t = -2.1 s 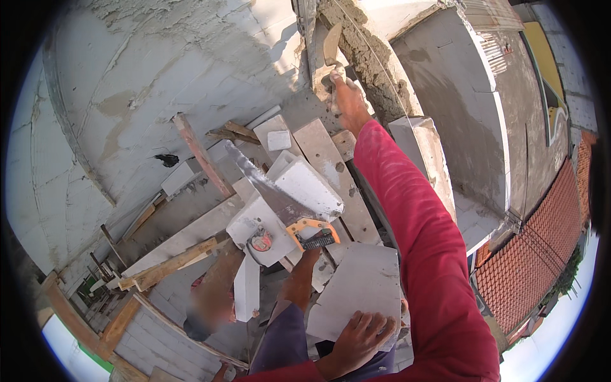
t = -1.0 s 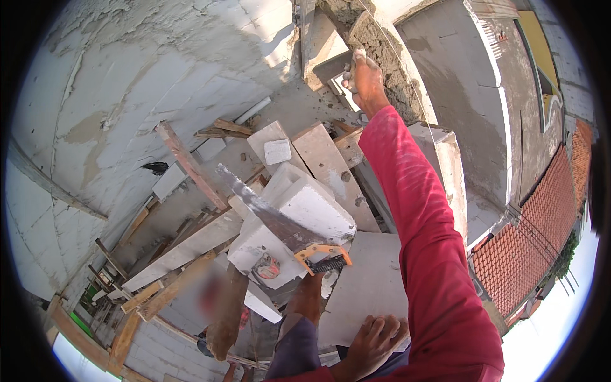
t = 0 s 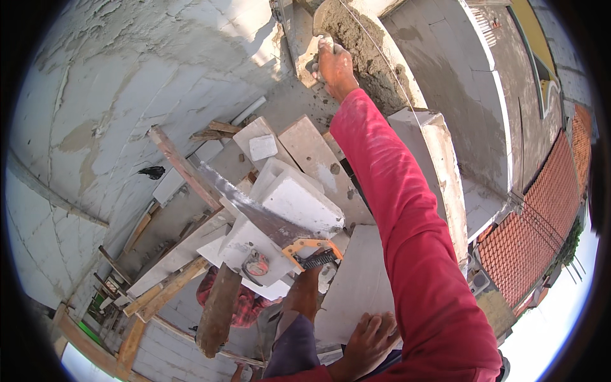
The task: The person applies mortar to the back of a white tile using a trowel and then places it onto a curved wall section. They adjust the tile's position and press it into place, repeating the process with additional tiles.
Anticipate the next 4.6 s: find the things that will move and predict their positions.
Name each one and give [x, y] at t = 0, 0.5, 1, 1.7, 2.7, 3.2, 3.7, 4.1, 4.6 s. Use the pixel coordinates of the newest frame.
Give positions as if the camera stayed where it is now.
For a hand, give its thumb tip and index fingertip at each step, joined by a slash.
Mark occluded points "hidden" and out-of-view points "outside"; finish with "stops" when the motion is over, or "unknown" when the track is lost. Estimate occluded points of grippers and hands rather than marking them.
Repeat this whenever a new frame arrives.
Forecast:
mortar trowel: [324, 23] [372, 67] [381, 78] [397, 95] [375, 55] [367, 49] [363, 56] [361, 62] [353, 62]
right hand: [323, 43]/[317, 50] [364, 91]/[359, 93] [374, 104]/[369, 106] [384, 117]/[384, 120] [361, 76]/[355, 79] [347, 60]/[343, 64] [320, 36]/[324, 38] [351, 86]/[350, 88] [353, 95]/[354, 97]

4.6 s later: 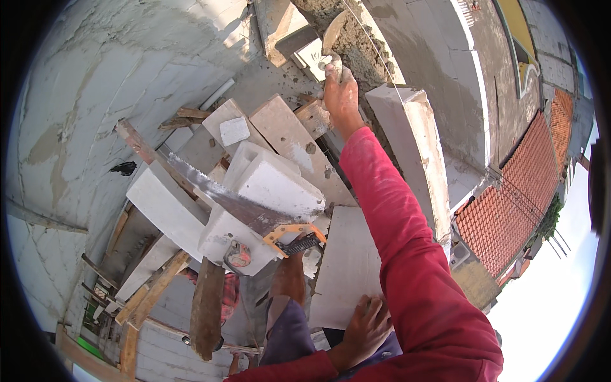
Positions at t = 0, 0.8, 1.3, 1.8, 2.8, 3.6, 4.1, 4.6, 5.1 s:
mortar trowel: [332, 37] [337, 70] [353, 72] [346, 51] outside [326, 16] [370, 63] [332, 90] [464, 271]
large white concrete block: [347, 267] [341, 272] [341, 271] [340, 273] [354, 260] [357, 262] [357, 272] [370, 277] [403, 306]
left hand: [391, 322]/[390, 307] [375, 317]/[382, 304] [379, 322]/[389, 305] [396, 325]/[399, 306] [389, 314]/[387, 300] [395, 317]/[394, 305] [403, 320]/[409, 306] [404, 323]/[412, 308] [397, 335]/[413, 320]
right hand: [332, 71]/[332, 73] [321, 88]/[323, 84] [342, 93]/[339, 96] [299, 76]/[305, 66] [301, 5]/[314, 9] [322, 51]/[338, 32] [347, 92]/[368, 74] [337, 147]/[350, 117] [450, 315]/[463, 301]

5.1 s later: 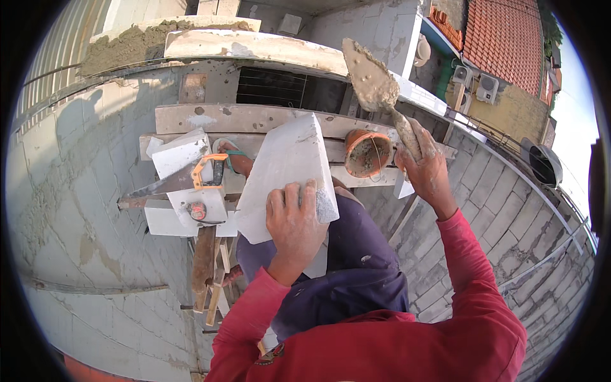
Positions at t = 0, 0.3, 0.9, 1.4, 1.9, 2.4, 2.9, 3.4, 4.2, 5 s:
mortar trowel: [377, 89] [402, 176] [403, 160] hidden hidden hidden hidden hidden hidden hidden
large white concrete block: [286, 174] [317, 173] [352, 196] [197, 242] [108, 35] [96, 33] [106, 37] [111, 42] [115, 38] [115, 46]
left hand: [321, 207]/[310, 183] [317, 224]/[302, 192] [335, 270]/[320, 233] [134, 330]/[41, 179] [112, 180]/[119, 164] [162, 176]/[165, 166] [159, 157]/[163, 147] [159, 105]/[166, 99] [185, 54]/[187, 50] [169, 58]/[169, 58]
right hand: [399, 151]/[408, 124] [401, 199]/[408, 188] [353, 183]/[353, 147] [353, 218]/[334, 136] [114, 25]/outside [94, 31]/outside [105, 34]/outside [109, 42]/[112, 9] [109, 42]/[114, 9] [106, 54]/[117, 21]

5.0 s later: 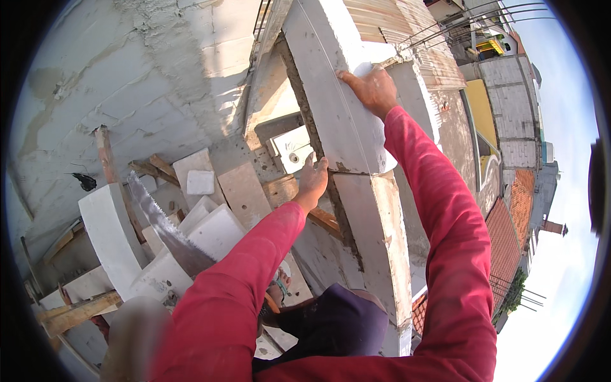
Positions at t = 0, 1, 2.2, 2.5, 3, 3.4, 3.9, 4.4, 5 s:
large white concrete block: [339, 84] [334, 86] [336, 96] [336, 99] [332, 100] [335, 100] stops
left hand: [324, 158]/[312, 152] [321, 125]/[312, 115] [310, 122]/[304, 126] [320, 123]/[302, 125] unknown
right hand: [338, 76]/[366, 77] [334, 77]/[364, 57] [334, 77]/[349, 49] [334, 78]/[350, 51] [333, 78]/[349, 51] [334, 76]/[349, 52] [333, 76]/[347, 51] [339, 67]/[353, 49] [374, 12]/[374, 26]

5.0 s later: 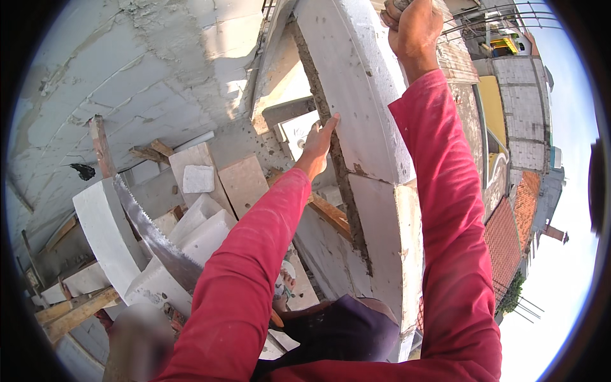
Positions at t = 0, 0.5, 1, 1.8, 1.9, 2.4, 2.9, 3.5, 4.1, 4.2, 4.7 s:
right hand: outside/[408, 9] [352, 38]/[368, 12] [352, 54]/[367, 24] [353, 53]/[366, 24] [353, 53]/[366, 24] [354, 53]/[366, 23] [354, 49]/[364, 25] [354, 50]/[363, 24] [358, 51]/[367, 29] stops

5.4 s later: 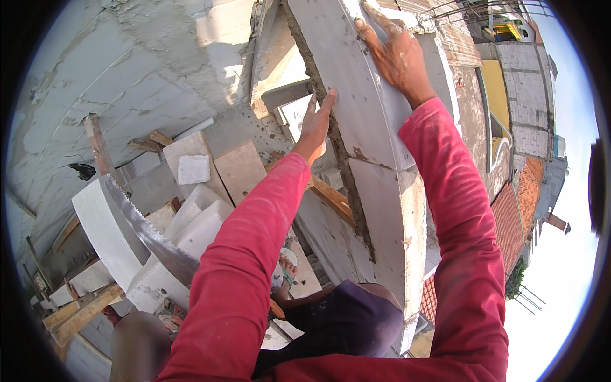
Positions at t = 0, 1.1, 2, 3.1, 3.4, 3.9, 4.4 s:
large white concrete block: [349, 73] [355, 81] [355, 81] [356, 78] [354, 79] [362, 84] [354, 77]
right hand: [364, 30]/[371, 11] [386, 118]/[400, 81] [385, 119]/[401, 83] [398, 102]/[407, 82] [444, 109]/[436, 124] [429, 115]/[427, 130] [385, 125]/[398, 90]

